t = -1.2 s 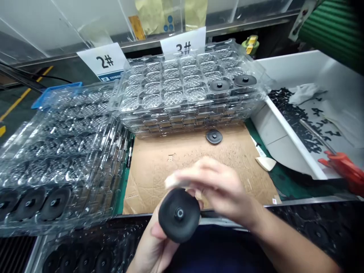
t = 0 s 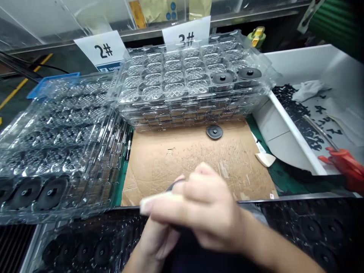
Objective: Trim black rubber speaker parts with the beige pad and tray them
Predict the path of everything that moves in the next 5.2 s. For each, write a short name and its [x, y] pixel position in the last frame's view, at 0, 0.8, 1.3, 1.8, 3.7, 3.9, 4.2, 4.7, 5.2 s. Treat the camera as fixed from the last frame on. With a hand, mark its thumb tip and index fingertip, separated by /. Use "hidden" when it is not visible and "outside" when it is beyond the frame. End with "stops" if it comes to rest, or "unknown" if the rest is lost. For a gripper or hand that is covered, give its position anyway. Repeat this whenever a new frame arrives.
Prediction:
black rubber speaker part: [176, 190] [164, 190] [176, 198] [172, 202] [161, 190] [165, 191] [165, 195] [164, 201] [168, 202]
beige wedge-shaped pad: [148, 206] [166, 210] [172, 176] [168, 168] [189, 179] [182, 175] [136, 186] [150, 184] [196, 170]
left hand: [164, 200]/[174, 176] [162, 195]/[161, 173] [161, 197]/[169, 177] [155, 205]/[174, 184] [144, 205]/[154, 173] [151, 200]/[157, 174] unknown
right hand: [185, 199]/[163, 195] [170, 213]/[152, 203] [190, 195]/[174, 187] [184, 179]/[168, 177] [194, 179]/[185, 174] [188, 182]/[177, 168] [155, 208]/[140, 189] [175, 183]/[154, 185] [200, 180]/[188, 168]

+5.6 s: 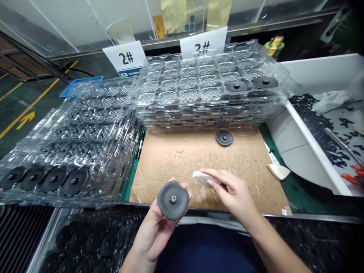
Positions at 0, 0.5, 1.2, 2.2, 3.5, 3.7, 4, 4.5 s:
black rubber speaker part: [173, 200] [178, 195] [173, 195] [192, 219] [84, 169] [78, 151] [91, 153] [91, 153]
beige wedge-shaped pad: [204, 179] [161, 210] [200, 173] stops
left hand: [155, 203]/[172, 183] [175, 201]/[175, 180] [151, 199]/[172, 176] [204, 252]/[176, 173] [59, 177]/[67, 172] [66, 152]/[70, 152] [54, 163]/[56, 156] [45, 184]/[49, 180]
right hand: [208, 181]/[199, 172] [190, 232]/[167, 213] [206, 177]/[201, 166] [203, 225]/[193, 212] [223, 171]/[217, 168] stops

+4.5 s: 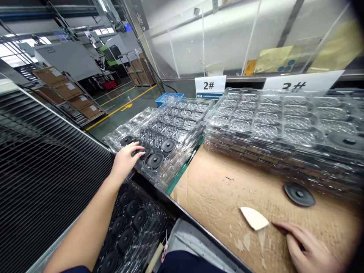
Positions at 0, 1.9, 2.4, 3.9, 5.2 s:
beige wedge-shaped pad: [254, 218] [254, 218] [254, 218] [239, 193] [243, 223]
black rubber speaker part: hidden hidden outside [235, 194] [255, 263]

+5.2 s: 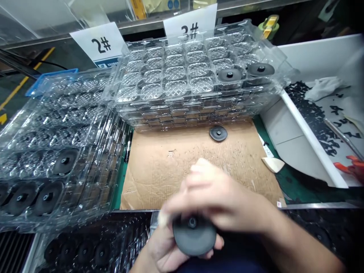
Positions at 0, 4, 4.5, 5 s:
beige wedge-shaped pad: [164, 218] [165, 181] [153, 198] [166, 230]
black rubber speaker part: [194, 231] hidden [158, 202] [162, 202]
right hand: [188, 212]/[172, 212] [184, 186]/[171, 174] [186, 204]/[171, 182] [183, 233]/[162, 223]

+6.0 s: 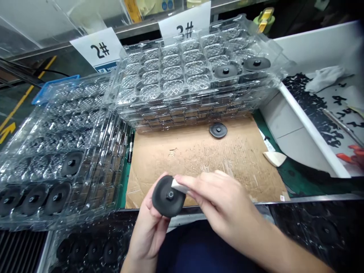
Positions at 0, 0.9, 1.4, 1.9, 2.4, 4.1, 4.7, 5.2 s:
beige wedge-shaped pad: [179, 185] [161, 209] [188, 190] [146, 209] [182, 174] stops
black rubber speaker part: [169, 196] [169, 192] [173, 205] [178, 222] [172, 220] hidden [199, 75] [199, 75]
right hand: [191, 194]/[172, 182] [176, 219]/[158, 204] [196, 204]/[178, 195] [175, 202]/[157, 199] [189, 176]/[180, 169] [182, 148]/[186, 153] stops

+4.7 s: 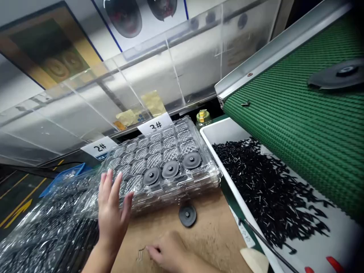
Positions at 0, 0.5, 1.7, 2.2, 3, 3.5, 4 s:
black rubber speaker part: [340, 75] [340, 75] [340, 75] [321, 82] outside outside outside
left hand: [133, 192]/[127, 174] outside/[117, 269] outside outside outside outside outside
right hand: [148, 251]/[155, 254] [151, 253]/[158, 253] [176, 171]/[174, 162] [300, 55]/[317, 61] outside outside outside

